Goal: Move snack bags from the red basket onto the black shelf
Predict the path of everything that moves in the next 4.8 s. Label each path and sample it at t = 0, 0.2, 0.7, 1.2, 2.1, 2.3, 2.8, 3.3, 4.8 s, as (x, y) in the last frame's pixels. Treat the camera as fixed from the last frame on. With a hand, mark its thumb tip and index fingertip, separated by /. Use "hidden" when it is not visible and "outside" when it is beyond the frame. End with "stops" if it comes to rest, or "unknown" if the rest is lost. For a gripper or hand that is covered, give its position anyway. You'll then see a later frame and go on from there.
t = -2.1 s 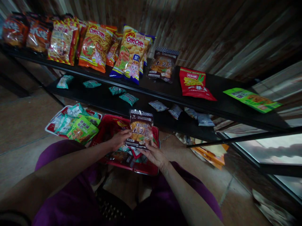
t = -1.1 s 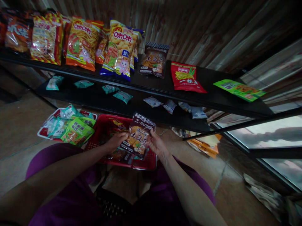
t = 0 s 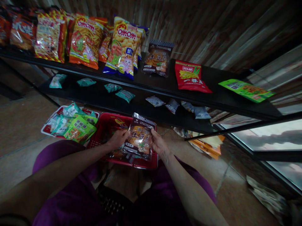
brown potato chip bag with checkered top: (140, 136) (140, 136) (133, 128) (133, 127) (134, 125) (134, 126) (130, 123) (129, 123) (135, 132)
left hand: (130, 133)/(127, 139) (129, 133)/(125, 139) (125, 129)/(125, 134) (128, 127)/(129, 128) (128, 126)/(131, 126) (127, 128)/(131, 128) (125, 126)/(126, 126) (123, 127)/(125, 126) (129, 131)/(128, 136)
right hand: (150, 129)/(147, 128) (150, 129)/(147, 129) (144, 139)/(143, 128) (143, 140)/(144, 127) (137, 140)/(136, 140) (136, 140)/(136, 140) (145, 132)/(146, 133) (144, 134)/(145, 135) (145, 133)/(145, 132)

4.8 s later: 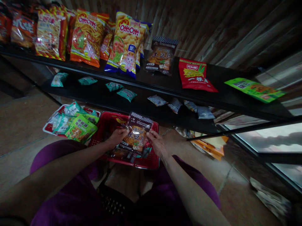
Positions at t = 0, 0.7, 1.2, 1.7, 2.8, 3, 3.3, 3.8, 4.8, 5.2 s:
brown potato chip bag with checkered top: (137, 132) (138, 134) (137, 135) (139, 141) (133, 126) (134, 125) (134, 123) (133, 123) (132, 125) (139, 121)
left hand: (131, 131)/(130, 136) (130, 130)/(130, 134) (131, 130)/(127, 135) (133, 135)/(128, 139) (130, 128)/(129, 129) (129, 128)/(129, 128) (128, 126)/(129, 127) (128, 125)/(128, 127) (125, 127)/(125, 127) (130, 126)/(129, 121)
right hand: (147, 133)/(147, 132) (147, 133)/(151, 134) (149, 131)/(149, 133) (153, 128)/(152, 129) (144, 140)/(144, 136) (144, 140)/(144, 136) (144, 139)/(143, 134) (146, 136)/(144, 136) (142, 138)/(142, 135) (146, 133)/(145, 130)

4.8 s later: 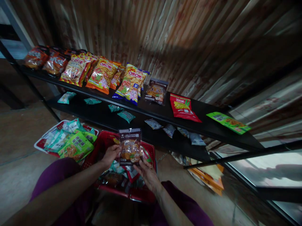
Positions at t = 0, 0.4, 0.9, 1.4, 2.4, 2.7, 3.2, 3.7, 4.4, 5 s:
brown potato chip bag with checkered top: (130, 146) (136, 143) (133, 142) (134, 144) (134, 146) (139, 152) (133, 159) (134, 157) (137, 154) (137, 152)
left hand: (124, 148)/(122, 149) (128, 148)/(127, 142) (128, 145)/(133, 145) (127, 149)/(134, 148) (130, 152)/(129, 146) (130, 159)/(131, 149) unknown
right hand: (140, 161)/(139, 158) (143, 156)/(142, 153) (137, 164)/(131, 158) (131, 168)/(126, 162) (143, 158)/(143, 155) (145, 158)/(142, 153) (141, 163)/(137, 160) (144, 159)/(138, 159) (145, 161)/(138, 157) (144, 162)/(139, 156)

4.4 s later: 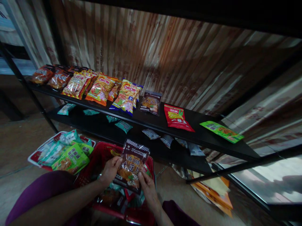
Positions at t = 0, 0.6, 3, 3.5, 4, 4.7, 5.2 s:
brown potato chip bag with checkered top: (132, 165) (132, 163) (152, 104) (152, 104) (152, 105) stops
left hand: (122, 159)/(123, 164) (121, 156)/(123, 161) (147, 106)/(146, 101) (148, 106)/(147, 100) (152, 109)/(153, 102) stops

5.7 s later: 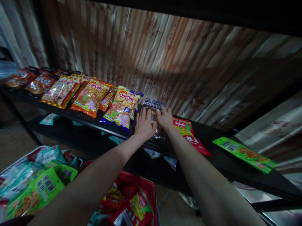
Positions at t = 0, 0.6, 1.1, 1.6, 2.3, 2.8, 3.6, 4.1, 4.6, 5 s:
brown potato chip bag with checkered top: outside outside outside outside outside outside outside outside outside (107, 221)
left hand: (154, 123)/(149, 110) (151, 113)/(143, 105) (150, 106)/(143, 105) (149, 107)/(144, 107) (149, 108)/(144, 108) (148, 106)/(143, 107) (117, 197)/(124, 191) outside outside (103, 198)/(104, 194)
right hand: (158, 110)/(160, 106) (161, 113)/(164, 110) (162, 114)/(165, 111) (162, 114)/(166, 110) (162, 115)/(167, 111) (163, 115)/(168, 111) (146, 191)/(143, 175) outside outside outside/(115, 225)

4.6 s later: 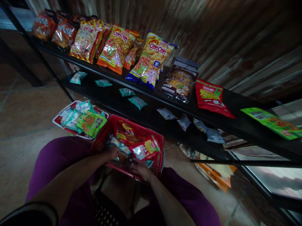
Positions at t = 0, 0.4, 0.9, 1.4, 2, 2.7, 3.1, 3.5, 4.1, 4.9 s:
brown potato chip bag with checkered top: (123, 161) (131, 149) (138, 151) (144, 150) (151, 152) (153, 141) (149, 146) (148, 142) (151, 145) (157, 147)
left hand: (121, 152)/(121, 153) (130, 137)/(129, 136) (137, 134)/(137, 134) (135, 133)/(133, 135) (138, 136)/(138, 137) (134, 137)/(136, 134) (142, 141)/(144, 139) (143, 138)/(142, 137) (144, 131)/(143, 134) (146, 131)/(145, 135)
right hand: (132, 164)/(132, 159) (137, 152)/(137, 152) (150, 149)/(152, 153) (159, 143)/(155, 146) (164, 141)/(160, 144) (166, 141)/(165, 136) (159, 139)/(158, 137) (161, 137)/(158, 136) (163, 137)/(163, 136) (167, 135)/(166, 134)

